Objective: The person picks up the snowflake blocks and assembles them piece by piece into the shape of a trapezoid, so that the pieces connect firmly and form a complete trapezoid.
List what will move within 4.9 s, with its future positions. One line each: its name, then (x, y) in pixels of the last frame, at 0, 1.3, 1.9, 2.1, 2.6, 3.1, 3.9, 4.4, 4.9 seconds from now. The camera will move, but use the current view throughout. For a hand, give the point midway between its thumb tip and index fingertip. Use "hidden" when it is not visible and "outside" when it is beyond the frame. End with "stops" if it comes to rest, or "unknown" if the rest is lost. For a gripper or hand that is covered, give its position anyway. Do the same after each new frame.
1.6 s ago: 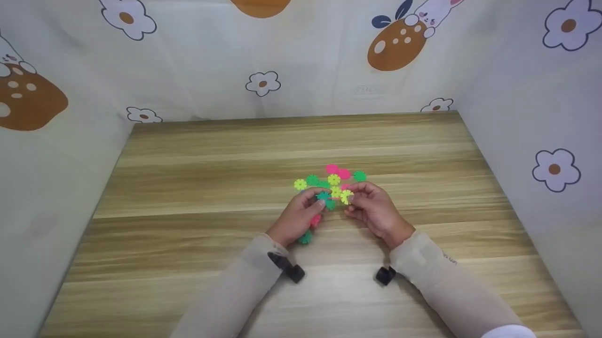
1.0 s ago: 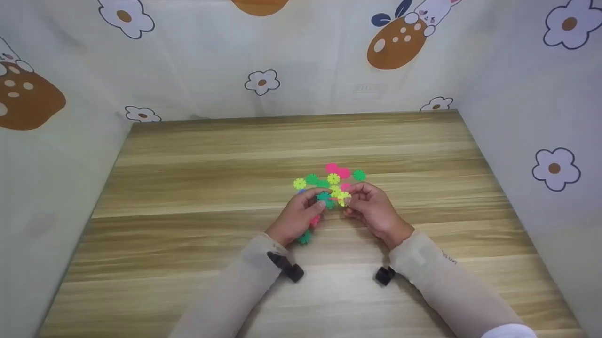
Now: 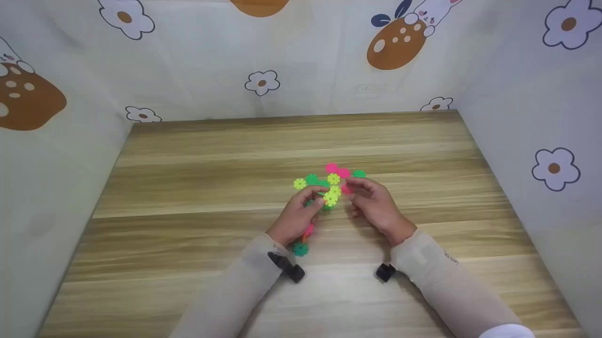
pink snowflake block: (345, 190) (351, 206) (343, 197) stops
right hand: (343, 192) (346, 210) (338, 199) (337, 200) stops

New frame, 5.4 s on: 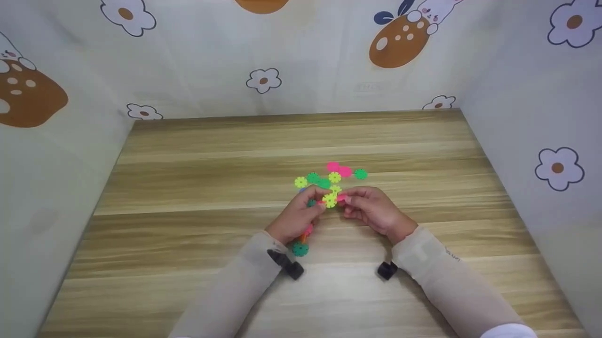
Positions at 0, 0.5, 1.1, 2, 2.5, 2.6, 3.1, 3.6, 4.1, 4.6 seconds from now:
green snowflake block: (360, 174) (360, 174) (350, 192) (352, 206) (352, 192) (351, 193) (352, 192) (352, 193) (350, 195) (348, 198)
right hand: (336, 201) (343, 192) (352, 189) (348, 207) (348, 192) (348, 193) (347, 192) (347, 191) (345, 194) (344, 196)

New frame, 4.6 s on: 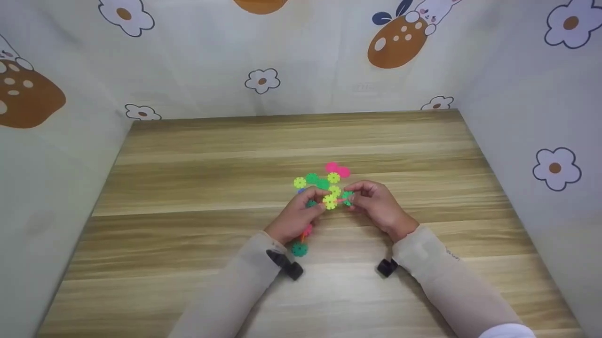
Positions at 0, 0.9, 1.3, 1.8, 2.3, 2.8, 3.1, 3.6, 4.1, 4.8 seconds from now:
multicolored snowflake block chain: (310, 206) (323, 191) (329, 183) (335, 194) (340, 199) (347, 206) (355, 214) (363, 204) stops
pink snowflake block: (340, 201) (354, 190) (357, 198) (360, 207) (363, 217) (362, 237) (372, 246) (363, 235) (360, 234) (364, 238)
green snowflake block: (347, 198) (364, 189) (365, 199) (370, 217) (369, 226) (365, 247) (374, 257) (362, 246) (357, 244) (361, 248)
left hand: (325, 202) (321, 197) (318, 195) (319, 203) (317, 203) (317, 197) (326, 203) (311, 206) stops
right hand: (343, 197) (346, 191) (351, 190) (341, 206) (337, 209) (336, 207) (334, 207) (346, 183) (345, 182) (344, 187)

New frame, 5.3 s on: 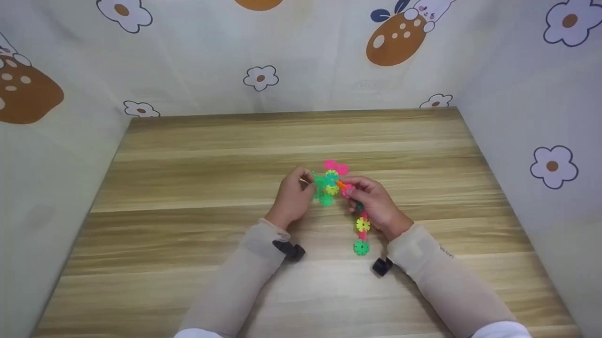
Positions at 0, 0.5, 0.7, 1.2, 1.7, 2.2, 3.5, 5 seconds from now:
green snowflake block: (326, 200) (326, 200) (326, 200) (326, 200) (326, 200) (326, 200) (320, 211) (316, 188)
left hand: (311, 185) (312, 188) (314, 189) (316, 191) (317, 191) (316, 191) (316, 214) (311, 183)

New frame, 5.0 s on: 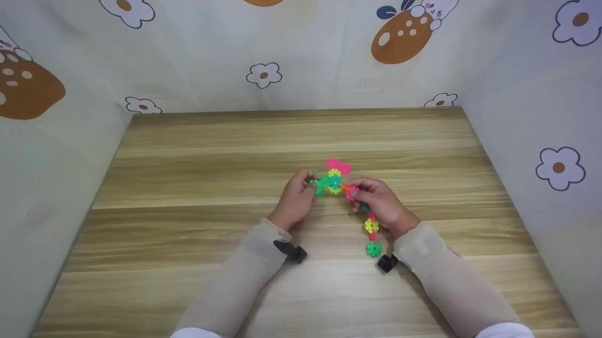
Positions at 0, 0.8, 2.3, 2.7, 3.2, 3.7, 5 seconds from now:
left hand: (314, 182) (327, 184) (328, 187) (329, 186) (329, 186) (329, 186) (303, 196)

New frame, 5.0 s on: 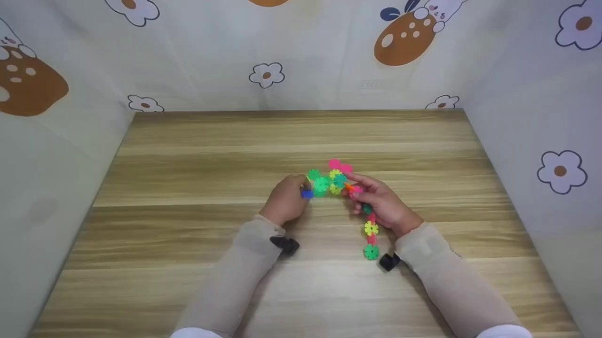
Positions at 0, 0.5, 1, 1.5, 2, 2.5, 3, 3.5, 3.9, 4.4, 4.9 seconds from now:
blue snowflake block: (307, 193) (307, 195) (307, 196) (308, 189) stops
left hand: (304, 196) (304, 200) (304, 199) (305, 194) (308, 186) (312, 184) (322, 187) stops

